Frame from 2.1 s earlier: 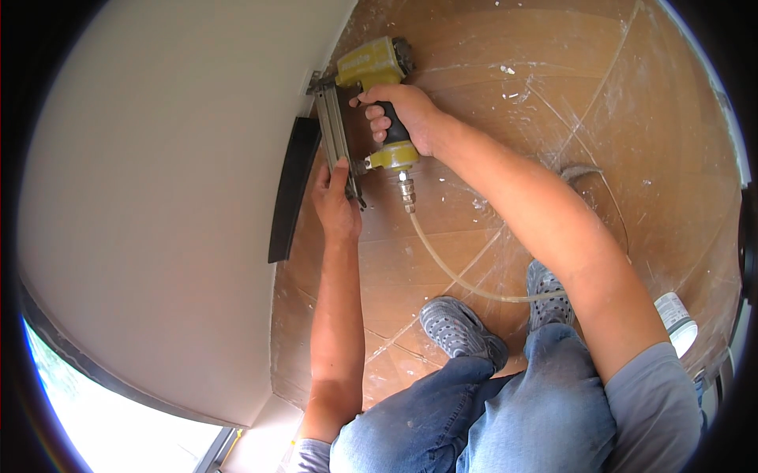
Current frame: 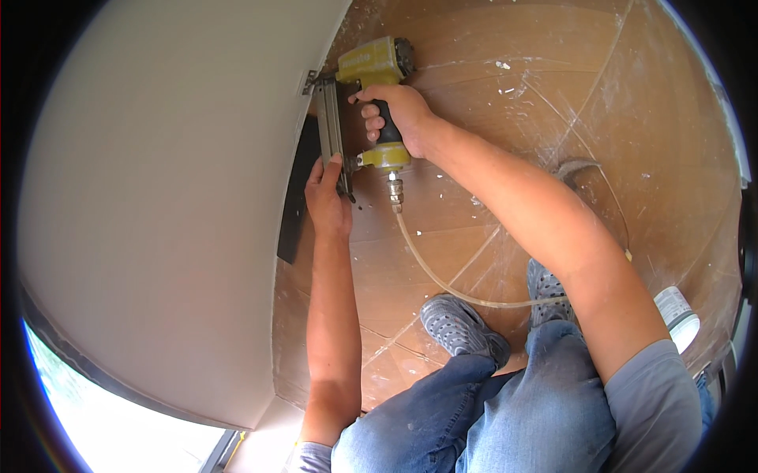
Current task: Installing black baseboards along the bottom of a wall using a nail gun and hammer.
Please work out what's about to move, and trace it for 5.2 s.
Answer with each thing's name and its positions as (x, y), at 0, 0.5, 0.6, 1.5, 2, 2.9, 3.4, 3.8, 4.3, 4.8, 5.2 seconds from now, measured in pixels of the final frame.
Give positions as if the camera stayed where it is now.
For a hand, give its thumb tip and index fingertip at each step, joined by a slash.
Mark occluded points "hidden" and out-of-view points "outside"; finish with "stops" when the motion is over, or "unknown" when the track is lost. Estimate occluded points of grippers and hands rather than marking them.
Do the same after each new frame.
yellow pneumatic nail gun: (367, 80) (369, 79) (369, 80) (487, 54) (566, 82) stops
short black baseboard piece: (297, 189) (297, 189) (297, 189) (296, 192) (296, 198) (313, 228) (314, 223) (315, 223) (314, 224) (314, 225) (325, 238)
claw hammer with wooden handle: (580, 186) (580, 186) (580, 186) (580, 186) (580, 186) (434, 73) (398, 63) (395, 53) (388, 54) (449, 155) (478, 196)
left hand: (336, 157)/(337, 153) (336, 156)/(339, 153) (335, 156)/(339, 153) (312, 209)/(300, 200) (313, 211)/(309, 204) (360, 231)/(335, 222) (360, 237)/(334, 225) (361, 237)/(334, 225) (361, 237)/(335, 226) (360, 234)/(335, 223) (358, 227)/(342, 229)
right hand: (363, 95)/(357, 101) (363, 96)/(356, 100) (362, 97)/(355, 100) (508, 95)/(503, 38) (585, 114)/(586, 71) (417, 103)/(418, 69) (380, 91)/(384, 56) (379, 82)/(383, 47) (380, 83)/(381, 49) (434, 179)/(440, 149) (529, 222)/(524, 203)

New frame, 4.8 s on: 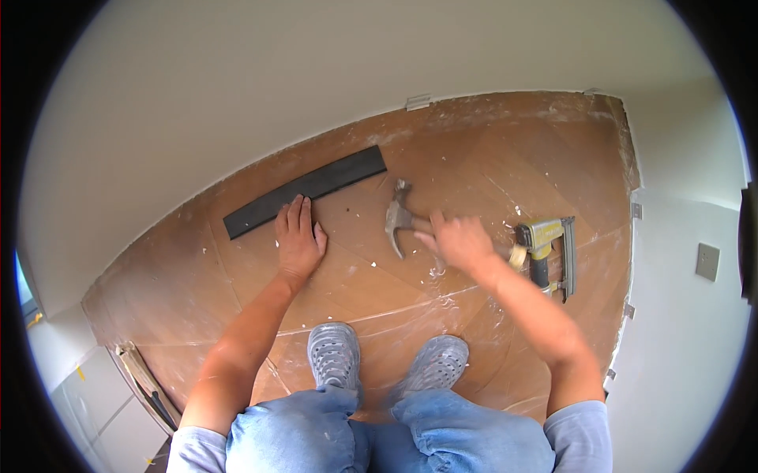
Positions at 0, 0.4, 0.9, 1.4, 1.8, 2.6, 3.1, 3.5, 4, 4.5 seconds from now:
short black baseboard piece: (306, 188) (308, 201) (322, 176) (265, 210) (296, 289) (392, 336) (388, 332) (385, 333) (383, 328) (384, 336)
claw hammer with wooden handle: (436, 229) (435, 272) stops
small metal mounting clip: hidden hidden hidden hidden (527, 445) (490, 339) (448, 345) (441, 334) (439, 332) (442, 340)
left hand: (315, 227)/(307, 201) (323, 220)/(310, 210) (311, 196)/(307, 168) (279, 196)/(290, 169) (317, 272)/(313, 268) (396, 349)/(384, 334) (392, 345)/(380, 328) (394, 345)/(378, 331) (389, 341)/(373, 325) (396, 348)/(381, 337)
right hand: (420, 237)/(438, 222) (459, 310)/(464, 295) (506, 466)/(509, 465) (506, 436)/(518, 433) (526, 450)/(521, 447) (489, 344)/(502, 322) (459, 352)/(456, 342) (458, 342)/(447, 334) (450, 337)/(440, 330) (423, 345)/(432, 332)

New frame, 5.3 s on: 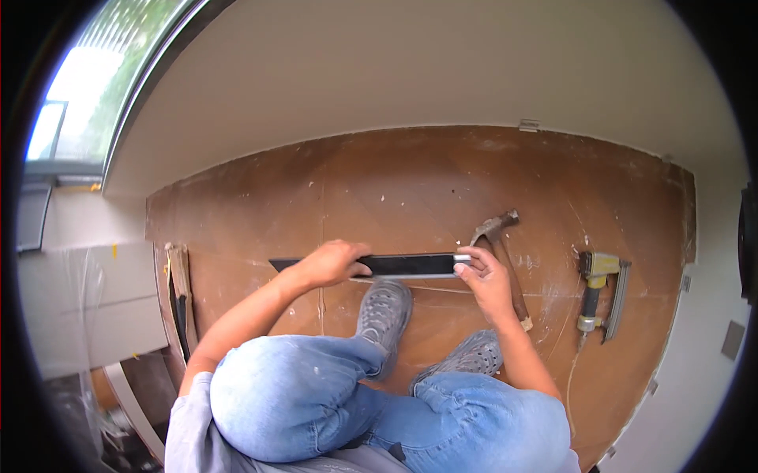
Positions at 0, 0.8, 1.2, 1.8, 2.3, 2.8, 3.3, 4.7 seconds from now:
yellow pneumatic nail gun: (598, 276) (606, 282) (523, 359) (365, 240) (347, 188) (337, 176) (333, 171) (332, 166)
short black baseboard piece: (373, 265) (305, 158) (304, 140) (295, 140) stops
small metal mounting clip: (463, 263) (365, 150) (361, 132) (359, 131) (359, 132) (357, 130) stops
left hand: (367, 272)/(364, 258) (301, 159)/(305, 154) (301, 147)/(308, 138) (320, 137)/(318, 148) (317, 135)/(321, 146) (313, 133)/(318, 144) (312, 133)/(317, 143) (312, 135)/(326, 143)
right hand: (458, 266)/(461, 251) (589, 302)/(615, 286) (499, 389)/(542, 368) (376, 266)/(374, 222) (355, 211)/(359, 173) (341, 198)/(356, 167) (342, 186)/(354, 163) (334, 187)/(352, 163)

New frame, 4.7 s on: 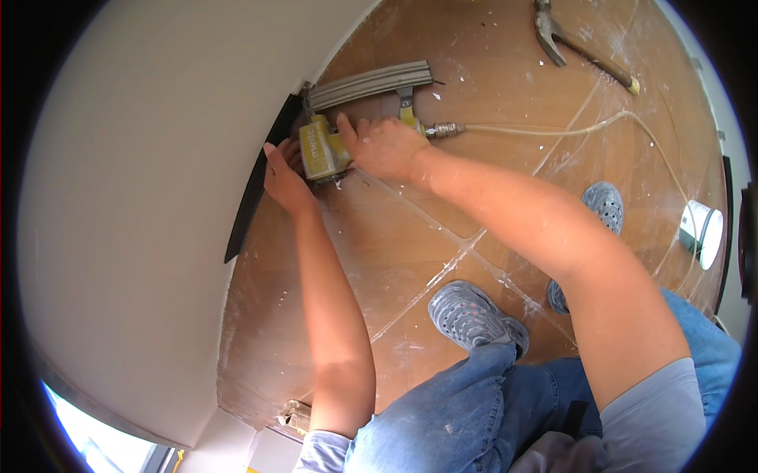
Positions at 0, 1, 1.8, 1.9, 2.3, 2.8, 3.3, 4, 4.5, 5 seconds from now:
yellow pneumatic nail gun: (332, 145) (334, 146) (336, 147) (337, 145) (338, 145) (337, 146) (336, 145) (454, 85) (379, 96) (364, 98)
left hand: (270, 144)/(292, 140) (311, 145)/(304, 138) (314, 145)/(305, 140) (315, 143)/(305, 137) (315, 141)/(305, 135) (315, 141)/(305, 135) (306, 149)/(304, 141) (259, 193)/(248, 184) (251, 191)/(243, 187) (248, 200)/(243, 197)
right hand: (359, 163)/(348, 116) (364, 148)/(346, 117) (360, 165)/(346, 115) (360, 163)/(349, 114) (365, 148)/(350, 114) (358, 162)/(350, 115) (360, 164)/(345, 112) (441, 107)/(429, 110) (368, 115)/(360, 115) (353, 118)/(345, 116)

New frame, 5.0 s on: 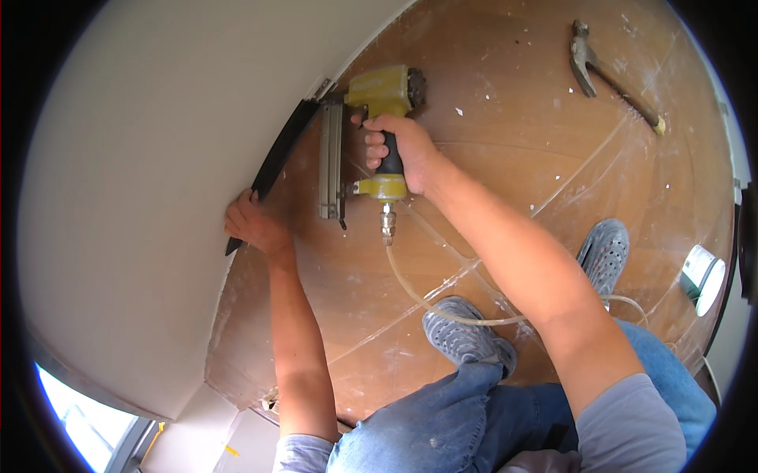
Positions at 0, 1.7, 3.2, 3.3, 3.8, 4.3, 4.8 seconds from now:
yellow pneumatic nail gun: (384, 105) (383, 117) (385, 115) (386, 115) (386, 116) (420, 105) (500, 153)
short black baseboard piece: (268, 173) (275, 194) stops
left hand: (255, 193)/(250, 190) (324, 179)/(320, 162) (320, 174)/(319, 158) (320, 174)/(319, 158) (320, 175)/(318, 156) (332, 179)/(341, 168) (315, 206)/(311, 199)
right hand: (369, 125)/(361, 122) (370, 136)/(360, 135) (370, 134)/(360, 130) (369, 134)/(359, 130) (370, 135)/(363, 130) (411, 124)/(407, 123) (522, 178)/(510, 119)

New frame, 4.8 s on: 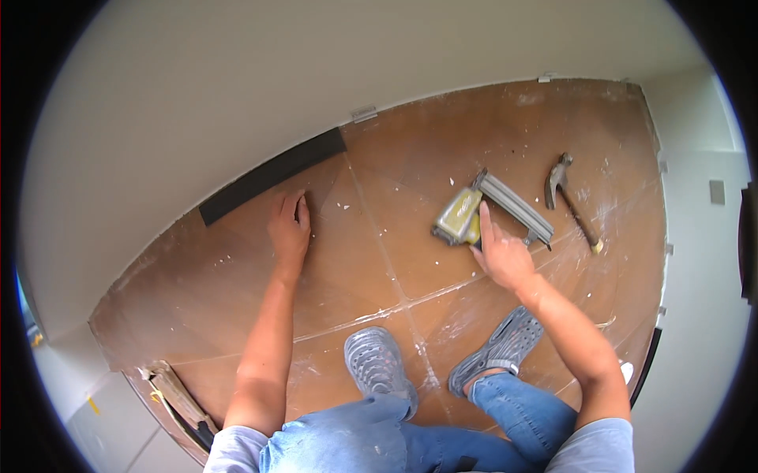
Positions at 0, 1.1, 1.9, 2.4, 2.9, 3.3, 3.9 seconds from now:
short black baseboard piece: (272, 173) (272, 173) (272, 173) (272, 173) (272, 173) (272, 173) (275, 193)
claw hammer with wooden handle: (573, 209) (560, 194) (414, 149) (421, 142) (431, 131) (421, 165) (396, 200)
left hand: (300, 199)/(299, 192) (292, 214)/(287, 200) (289, 214)/(285, 200) (289, 215)/(285, 200) (289, 216)/(285, 202) (289, 213)/(284, 198) (285, 209)/(271, 190)
right hand: (475, 250)/(486, 202) (539, 181)/(547, 166) (394, 161)/(402, 144) (404, 154)/(409, 137) (416, 150)/(419, 132) (401, 178)/(410, 161) (428, 240)/(427, 228)

